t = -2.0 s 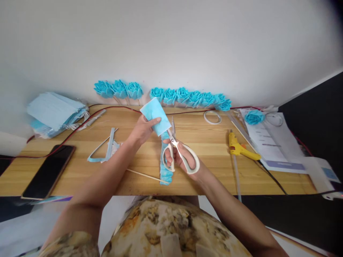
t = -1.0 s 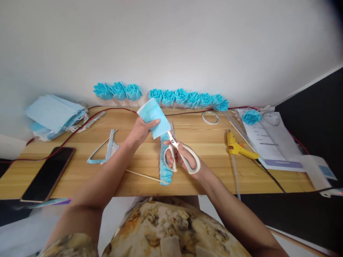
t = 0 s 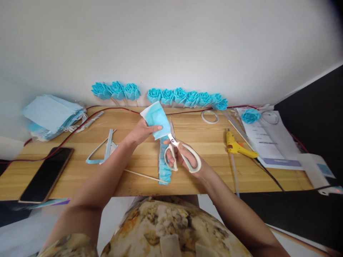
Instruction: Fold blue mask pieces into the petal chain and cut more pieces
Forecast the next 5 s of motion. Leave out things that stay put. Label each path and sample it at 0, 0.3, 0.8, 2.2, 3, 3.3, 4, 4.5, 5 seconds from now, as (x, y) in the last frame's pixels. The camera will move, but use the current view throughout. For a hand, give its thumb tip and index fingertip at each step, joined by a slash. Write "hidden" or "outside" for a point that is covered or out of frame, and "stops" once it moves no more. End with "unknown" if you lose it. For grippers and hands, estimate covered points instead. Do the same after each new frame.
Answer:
white-handled scissors: (176, 145) (177, 145) (177, 145) (177, 145) (176, 146) (178, 144) (168, 149) (162, 151) (162, 155)
folded blue mask piece: (156, 120) (156, 120) (155, 121) (157, 123) (156, 123) (159, 119) (152, 124) (149, 122) (140, 118)
left hand: (163, 127)/(160, 118) (163, 129)/(162, 117) (162, 129)/(161, 113) (163, 133)/(162, 123) (162, 131)/(163, 117) (158, 121)/(161, 117) (144, 110)/(148, 117) (141, 109)/(144, 118) (135, 104)/(141, 113)
right hand: (178, 144)/(165, 144) (182, 145)/(166, 145) (184, 145)/(167, 145) (186, 142)/(167, 146) (181, 142)/(165, 145) (179, 143)/(166, 142) (159, 156)/(159, 143) (165, 151)/(151, 149) (170, 153)/(149, 153)

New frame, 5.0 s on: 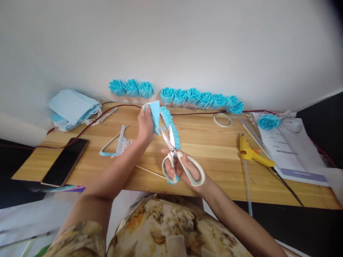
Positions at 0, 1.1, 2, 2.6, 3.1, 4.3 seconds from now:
white-handled scissors: (175, 153) (219, 147) (212, 153) (208, 157) (206, 158) (206, 154)
folded blue mask piece: (154, 116) (173, 138) (177, 146) (178, 147) (178, 146) (177, 142)
left hand: (151, 102)/(154, 112) (181, 127)/(176, 135) (191, 140)/(181, 145) (194, 140)/(181, 146) (192, 140)/(181, 145) (190, 135)/(179, 141)
right hand: (184, 153)/(162, 151) (223, 148)/(210, 141) (214, 153)/(204, 149) (210, 161)/(199, 153) (210, 161)/(199, 153) (208, 159)/(200, 150)

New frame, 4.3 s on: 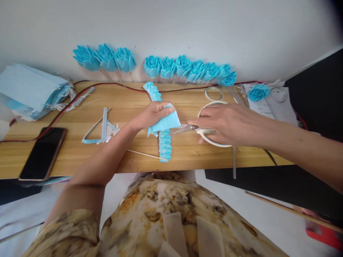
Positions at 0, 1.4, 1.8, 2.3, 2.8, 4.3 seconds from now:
white-handled scissors: (197, 128) hidden (202, 126) (205, 125) (200, 127) (204, 126)
left hand: (179, 110)/(168, 119) (175, 106)/(166, 115) (176, 107)/(168, 116) (174, 105)/(168, 115) (175, 107)/(170, 117) (178, 111)/(171, 120)

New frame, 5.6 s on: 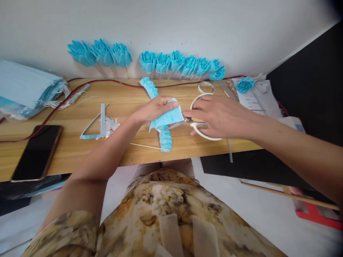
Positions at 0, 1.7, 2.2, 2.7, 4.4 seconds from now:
folded blue mask piece: (169, 115) (167, 113) (167, 112) (166, 110) (165, 106)
left hand: (184, 104)/(173, 113) (181, 103)/(171, 112) (180, 102)/(171, 111) (178, 98)/(170, 108) (174, 92)/(166, 102)

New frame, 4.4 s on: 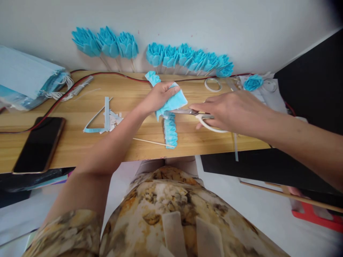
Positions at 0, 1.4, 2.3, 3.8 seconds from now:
white-handled scissors: (196, 114) (192, 108) (189, 75) (176, 91)
folded blue mask piece: (173, 101) (154, 80) (157, 73) (133, 60)
left hand: (183, 86)/(174, 97) (144, 58)/(150, 71) (146, 53)/(156, 60) (141, 63)/(139, 62)
right hand: (198, 118)/(193, 110) (191, 111)/(181, 111) (174, 82)/(179, 71) (180, 89)/(161, 96)

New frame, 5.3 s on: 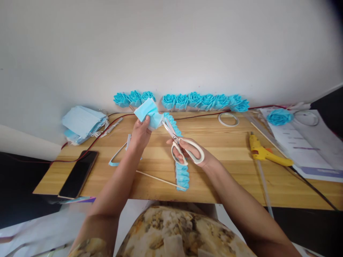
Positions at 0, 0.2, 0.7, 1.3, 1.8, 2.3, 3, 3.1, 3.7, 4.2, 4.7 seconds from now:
white-handled scissors: (177, 141) (178, 141) (179, 140) (180, 141) (181, 141) (180, 140) (190, 129) (189, 130) (194, 128) (196, 128) (204, 123)
folded blue mask piece: (148, 114) (149, 113) (156, 116) (153, 115) (149, 115) (152, 115) (165, 123) (167, 125) (179, 136) (173, 134) (156, 130)
left hand: (151, 114)/(152, 110) (151, 114)/(152, 110) (159, 120)/(159, 111) (159, 119)/(158, 109) (153, 117)/(154, 110) (155, 117)/(156, 109) (166, 124)/(170, 121) (168, 126)/(171, 122) (176, 141)/(176, 123) (166, 126)/(165, 129) (152, 117)/(147, 123)
right hand: (179, 140)/(167, 143) (179, 140)/(167, 143) (181, 140)/(168, 142) (183, 140)/(170, 144) (186, 141)/(170, 145) (184, 139)/(171, 144) (178, 138)/(181, 125) (178, 139)/(181, 126) (182, 135)/(184, 125) (188, 135)/(185, 124) (196, 123)/(190, 120)

